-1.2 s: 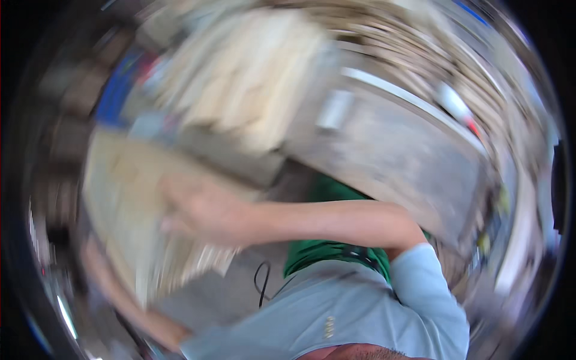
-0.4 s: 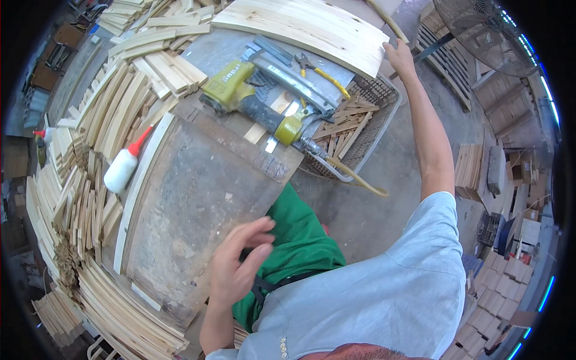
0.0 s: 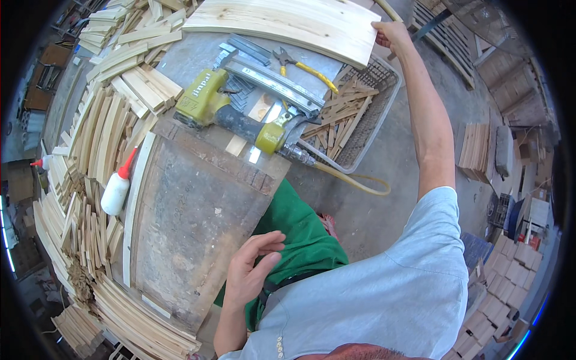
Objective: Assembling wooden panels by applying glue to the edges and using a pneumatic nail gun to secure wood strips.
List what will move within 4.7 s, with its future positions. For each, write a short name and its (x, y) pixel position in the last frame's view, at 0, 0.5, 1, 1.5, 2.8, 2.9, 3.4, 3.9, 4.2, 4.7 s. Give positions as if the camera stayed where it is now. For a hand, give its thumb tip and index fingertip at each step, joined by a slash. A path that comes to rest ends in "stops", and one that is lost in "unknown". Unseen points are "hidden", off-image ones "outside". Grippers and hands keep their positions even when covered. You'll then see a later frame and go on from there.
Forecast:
wide knotty wooden panel: (286, 22) (286, 14) (190, 145) (208, 226) (199, 208) stops
white glue bottle with red nozzle: (116, 191) (116, 191) (116, 191) (116, 191) (116, 191) (116, 191) (113, 186) (146, 242) (149, 244) (115, 251)
left hand: (278, 257)/(277, 234) (244, 182)/(252, 140) (147, 264)/(143, 241) (158, 304)/(150, 294) (146, 238)/(121, 225) (130, 205)/(107, 189) (123, 191)/(113, 170) (146, 257)/(131, 243) (156, 263)/(144, 246) (196, 303)/(181, 302)
right hand: (371, 21)/(373, 22) (393, 3)/outside (256, 163)/(237, 145) (238, 252)/(233, 246) (227, 260)/(226, 258) (229, 263)/(229, 259) (225, 260)/(223, 255) (164, 238)/(158, 217) (157, 240)/(150, 220) (114, 259)/(107, 234)

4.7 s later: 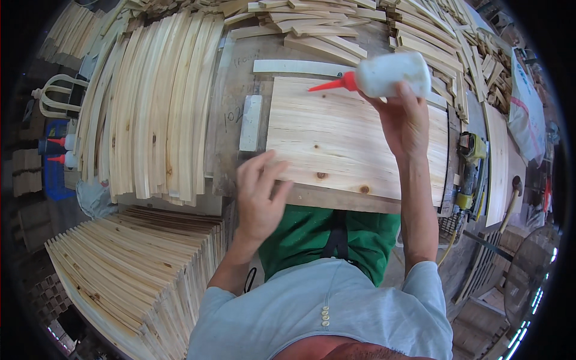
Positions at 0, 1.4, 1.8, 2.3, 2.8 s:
white glue bottle with red nozzle: (389, 76) (408, 73) (465, 110) (486, 128) (486, 180)
left hand: (288, 184)/(286, 165) (274, 183)/(270, 166) (266, 182)/(261, 165) (261, 180)/(257, 163) (258, 176)/(256, 159)
right hand: (400, 82)/(394, 62) (401, 76)/(410, 61) (458, 109)/(464, 99) (480, 123)/(486, 120) (484, 175)/(489, 171)

